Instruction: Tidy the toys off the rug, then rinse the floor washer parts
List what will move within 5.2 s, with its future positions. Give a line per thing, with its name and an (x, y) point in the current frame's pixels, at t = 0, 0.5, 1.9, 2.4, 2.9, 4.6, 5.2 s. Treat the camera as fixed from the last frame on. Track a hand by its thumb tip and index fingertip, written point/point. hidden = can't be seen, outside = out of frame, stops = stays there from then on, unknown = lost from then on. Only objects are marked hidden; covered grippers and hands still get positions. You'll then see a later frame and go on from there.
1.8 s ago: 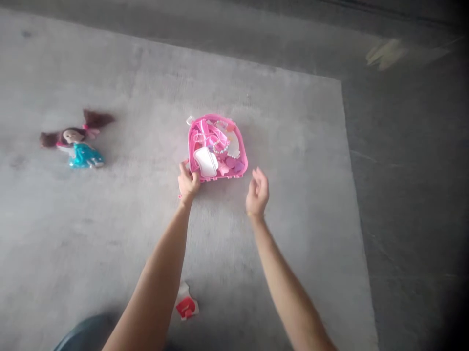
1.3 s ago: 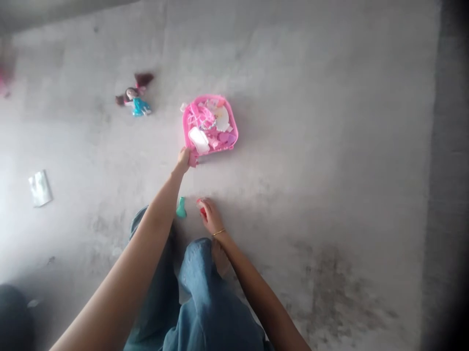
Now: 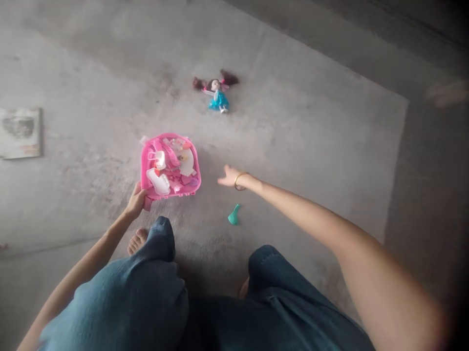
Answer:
pink toy case base filled with toys: (170, 167) (148, 152) (10, 199) outside outside (2, 196) (2, 196)
doll in a blue dress: (217, 94) (217, 94) (90, 107) (51, 143) hidden outside outside
pink deflated balloon: (147, 203) (131, 188) (59, 246) hidden hidden (68, 315) outside
small red wrapper: hidden hidden (12, 251) (12, 251) (12, 251) hidden outside
left hand: (151, 192)/(148, 188) (133, 178)/(130, 175) (46, 239)/(41, 240) (6, 227)/(5, 229) (13, 222)/(10, 220) (52, 338)/(58, 338) outside
right hand: (216, 183)/(220, 173) (228, 202)/(223, 200) (79, 106)/(87, 108) (35, 145)/(39, 141) unknown

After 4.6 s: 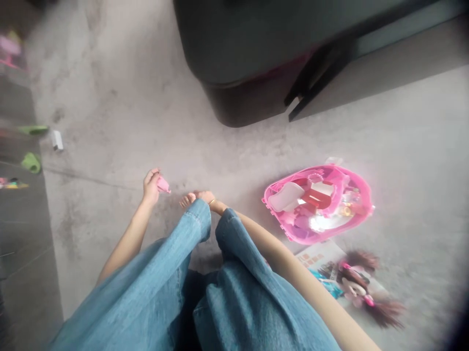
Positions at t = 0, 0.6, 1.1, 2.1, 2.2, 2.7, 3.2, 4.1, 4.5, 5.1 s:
green deflated balloon: hidden hidden outside outside (453, 18) (396, 31) outside stops
pink deflated balloon: (163, 184) (167, 142) (182, 90) (178, 116) (194, 125) (243, 146) (302, 167) (305, 163) (304, 168) (271, 184)
black coffee table drawer: (374, 54) (374, 54) (374, 54) (457, 29) (451, 47) (446, 36) outside outside stops
small red wrapper: hidden (239, 143) outside hidden hidden hidden hidden hidden hidden hidden
left hand: (159, 173)/(159, 170) (155, 121)/(157, 116) (169, 44)/(181, 45) (176, 67)/(185, 80) (195, 79)/(203, 90) (264, 100)/(262, 104) (345, 121)/(344, 123) (315, 131)/(319, 112) (299, 179)/(315, 165) (268, 180)/(284, 165)

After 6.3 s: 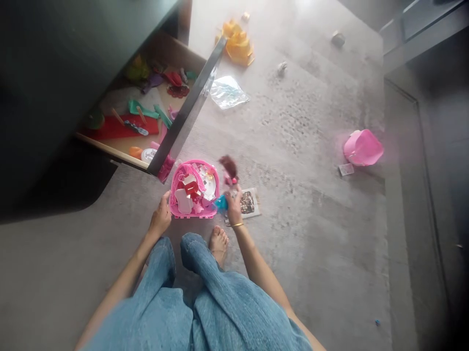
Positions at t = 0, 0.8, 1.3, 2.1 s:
pink toy case base filled with toys: (195, 189) (194, 190) (214, 190) (247, 188)
white picture booklet: (246, 205) (242, 202) (256, 107) (200, 80)
left hand: (168, 207)/(170, 191) (168, 208)/(167, 192) (187, 204)/(190, 187) (249, 200)/(246, 185)
right hand: (227, 193)/(233, 183) (237, 205)/(245, 210) (252, 121)/(271, 100) (192, 99)/(186, 79)

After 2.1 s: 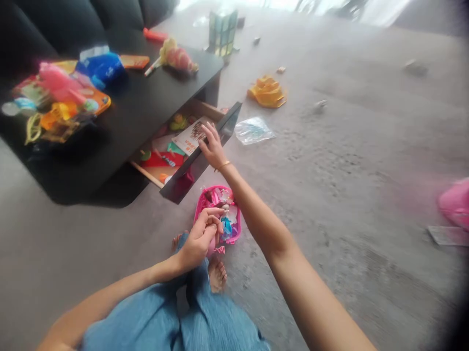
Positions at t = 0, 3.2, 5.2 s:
pink toy case lid: (456, 203) hidden outside
small flat card packet: (449, 235) hidden outside
left hand: (217, 224)/(221, 212) (434, 337)/outside (326, 146)/(329, 140)
right hand: (200, 143)/(199, 130) outside outside

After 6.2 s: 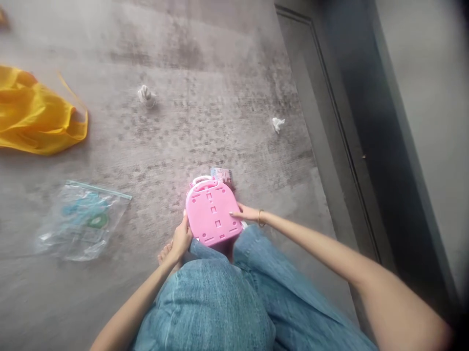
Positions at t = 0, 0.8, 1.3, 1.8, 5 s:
pink toy case base filled with toys: (199, 183) (195, 189) (189, 200) (168, 188) (168, 188)
pink toy case lid: (213, 212) (216, 206) (182, 170) (172, 156) (172, 156)
left hand: (190, 226)/(188, 210) (190, 223)/(188, 206) (157, 191)/(156, 172) (30, 208)/(3, 193) unknown
right hand: (228, 212)/(226, 201) (232, 217)/(231, 212) (198, 177)/(198, 173) (181, 189)/(180, 172) (101, 201)/(99, 197)

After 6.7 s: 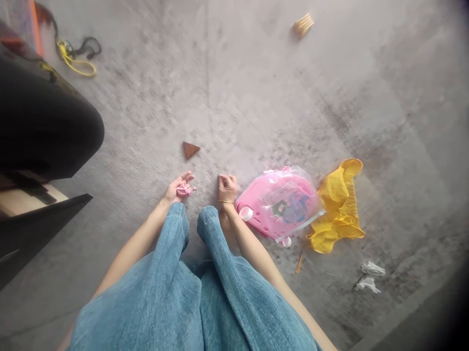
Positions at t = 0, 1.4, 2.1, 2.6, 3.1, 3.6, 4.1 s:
pink deflated balloon: (184, 190) hidden (179, 191) (173, 186) (167, 187) (82, 233) hidden
brown triangular tile: (190, 150) (190, 150) (190, 150) (187, 151) (179, 148) hidden hidden
right hand: (221, 177)/(218, 178) (194, 193)/(189, 189) (180, 195)/(176, 194) (189, 161)/(187, 147) (177, 140)/(176, 139) outside/(11, 31) outside/(29, 54)

